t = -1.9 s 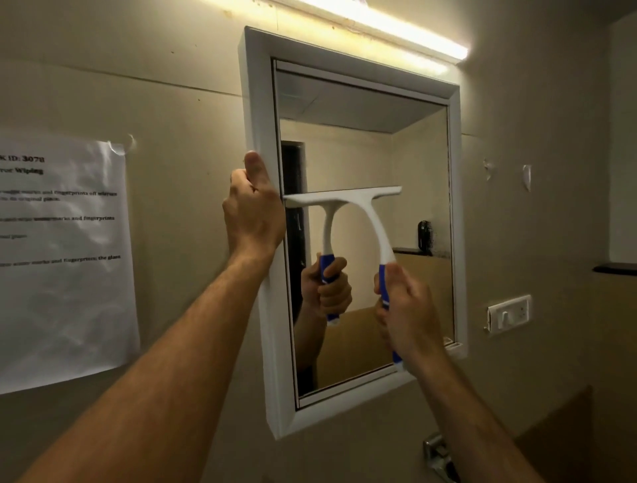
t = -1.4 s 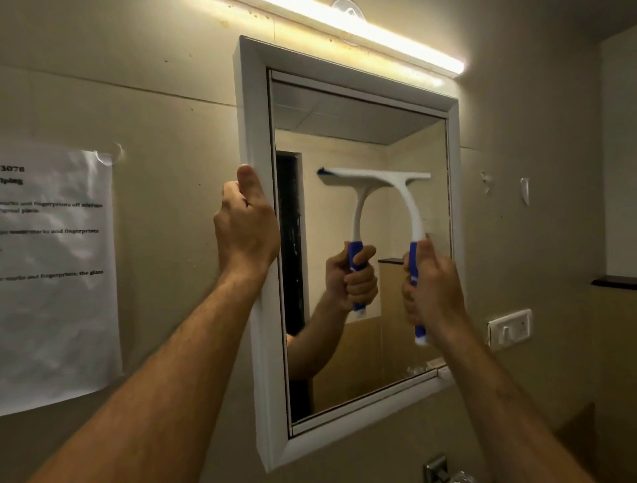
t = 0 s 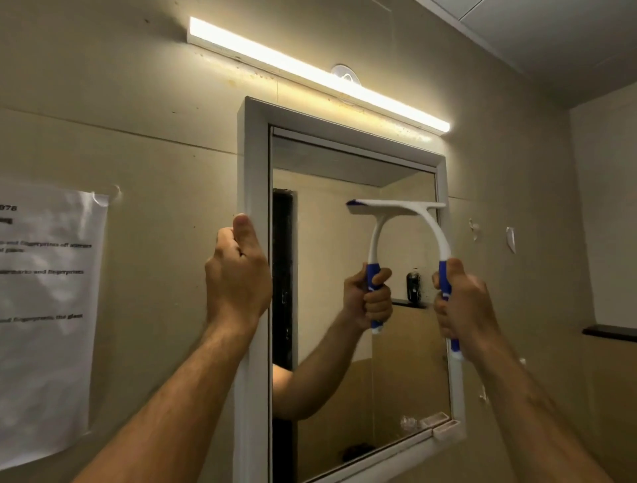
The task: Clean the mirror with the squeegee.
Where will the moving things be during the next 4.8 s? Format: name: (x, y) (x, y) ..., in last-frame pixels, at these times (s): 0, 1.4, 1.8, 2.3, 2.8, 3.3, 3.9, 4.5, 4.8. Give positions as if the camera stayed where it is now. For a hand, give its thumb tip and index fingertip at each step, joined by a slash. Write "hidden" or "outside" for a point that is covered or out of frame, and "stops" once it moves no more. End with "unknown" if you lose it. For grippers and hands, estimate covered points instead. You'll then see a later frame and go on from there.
white squeegee with blue handle: (443, 245) (445, 331) (449, 321) (391, 256) (373, 282) (368, 332) (371, 393) (377, 462) (375, 416)
left hand: (371, 267)/(379, 287) (363, 334)/(367, 359) (285, 273)/(299, 278) (237, 274)/(257, 274) (239, 274)/(258, 291) (237, 274)/(248, 270) (238, 310)/(259, 310) (235, 342)/(240, 351) (234, 343)/(253, 352)
right hand: (452, 255)/(433, 282) (452, 348)/(434, 374) (457, 334)/(439, 359) (397, 275)/(372, 301) (380, 301)/(355, 330) (374, 352)/(351, 381) (376, 430)/(354, 450) outside (379, 459)/(358, 478)

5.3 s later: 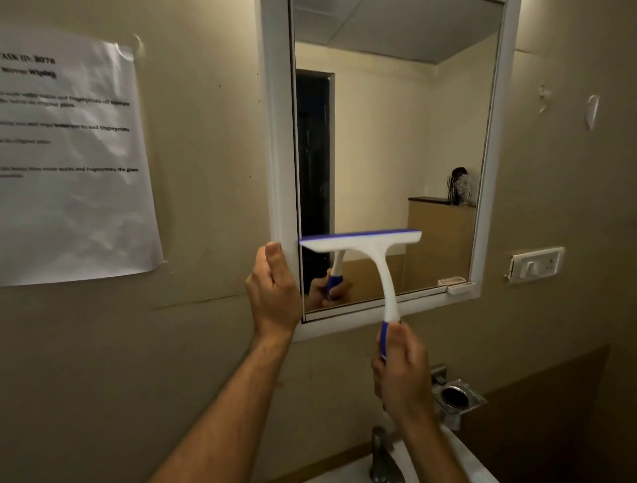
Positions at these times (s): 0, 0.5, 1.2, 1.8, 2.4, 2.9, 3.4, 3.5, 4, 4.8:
white squeegee with blue handle: (389, 296) (394, 354) (421, 308) (468, 219) (479, 244) (468, 292) (467, 311) (471, 314) (467, 324) (485, 183)
left hand: (272, 243)/(286, 267) (269, 245)/(286, 263) (275, 192)/(280, 213) (257, 135)/(255, 155) (267, 134)/(270, 146) (270, 141)/(271, 154) (271, 141)/(272, 156) (273, 142)/(272, 155) (277, 143)/(267, 149) (268, 145)/(261, 158)
right hand: (393, 323)/(374, 341) (395, 381)/(382, 401) (426, 330)/(408, 350) (475, 230)/(450, 259) (486, 257)/(463, 280) (467, 307)/(451, 322) (468, 325)/(449, 343) (478, 324)/(453, 348) (474, 335)/(450, 353) (489, 203)/(463, 223)

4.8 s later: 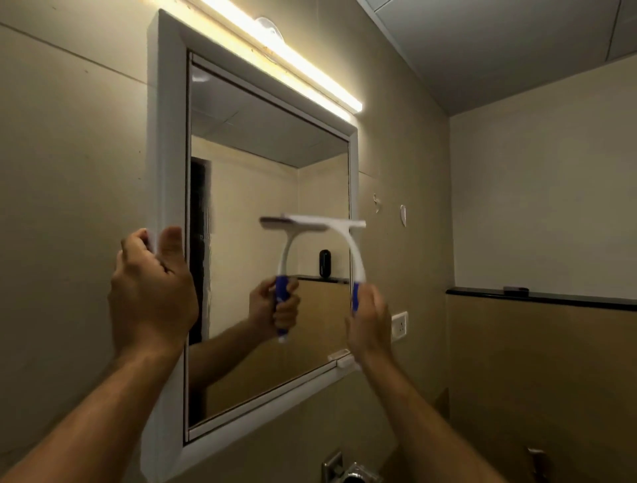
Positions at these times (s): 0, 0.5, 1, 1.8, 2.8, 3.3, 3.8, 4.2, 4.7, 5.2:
white squeegee with blue handle: (358, 266) (350, 254) (363, 289) (352, 331) (323, 360) (287, 336) (297, 414) (297, 428) (300, 470) (310, 432)
right hand: (363, 282)/(346, 300) (356, 271)/(337, 284) (366, 307)/(349, 325) (351, 353)/(336, 369) (325, 393)/(302, 402) (286, 370)/(265, 385) (308, 458)/(286, 470) (300, 473)/outside outside (309, 473)/outside

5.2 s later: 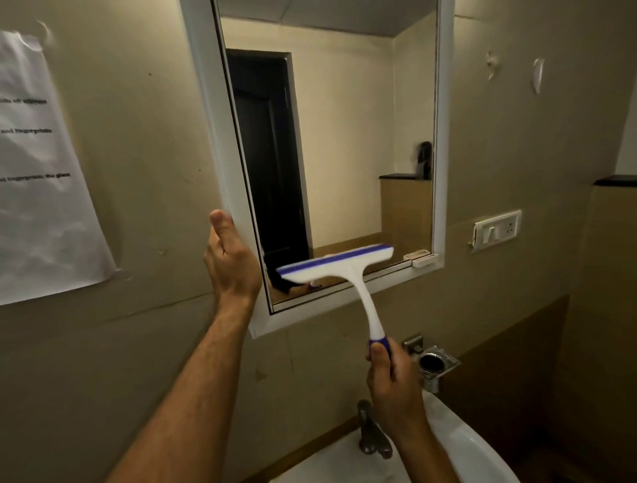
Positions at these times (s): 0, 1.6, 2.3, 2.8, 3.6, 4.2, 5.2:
white squeegee with blue handle: (373, 319) (434, 287) (426, 233) (380, 182) (327, 181) (342, 197) (354, 231)
left hand: (211, 206)/(229, 211) (212, 205)/(232, 208) (183, 91)/(215, 118) (190, 99)/(207, 125) (185, 102)/(224, 129) (172, 95)/(204, 122) (175, 94)/(198, 102)
right hand: (371, 348)/(361, 358) (437, 306)/(425, 326) (425, 248)/(409, 271) (379, 202)/(363, 222) (327, 208)/(312, 221) (341, 226)/(327, 240) (348, 263)/(337, 273)

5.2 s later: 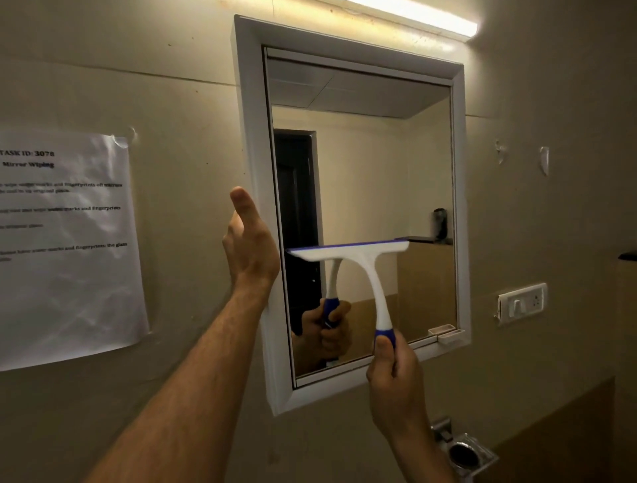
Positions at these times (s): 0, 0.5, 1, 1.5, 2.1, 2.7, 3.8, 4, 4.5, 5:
white squeegee with blue handle: (381, 307) (380, 307) (381, 303) (422, 152) (448, 283) (458, 377) (382, 138) (365, 126) (364, 208) (371, 349)
left hand: (238, 191)/(247, 189) (237, 186)/(265, 211) (243, 189)/(270, 220) (246, 193)/(263, 203) (305, 213)/(322, 236) (247, 191)/(271, 221) (243, 187)/(264, 212) (246, 189)/(268, 220) (240, 190)/(256, 201) (245, 225)/(245, 221)
right hand: (376, 339)/(364, 349) (374, 341)/(363, 350) (377, 335)/(366, 346) (423, 166)/(404, 189) (445, 304)/(433, 319) (460, 403)/(453, 424) (382, 157)/(362, 173) (366, 140)/(351, 153) (362, 230)/(348, 240) (369, 384)/(359, 397)

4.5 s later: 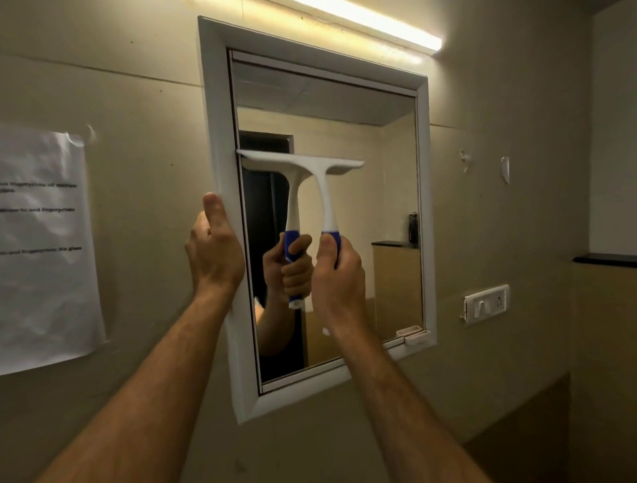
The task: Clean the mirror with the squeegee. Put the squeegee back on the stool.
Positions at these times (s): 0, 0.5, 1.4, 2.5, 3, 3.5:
white squeegee with blue handle: (328, 212) (337, 352) outside outside outside outside
left hand: (203, 193)/(222, 204) (208, 229)/(211, 224) outside unknown
right hand: (327, 234)/(314, 243) (333, 386)/(324, 401) outside outside outside outside

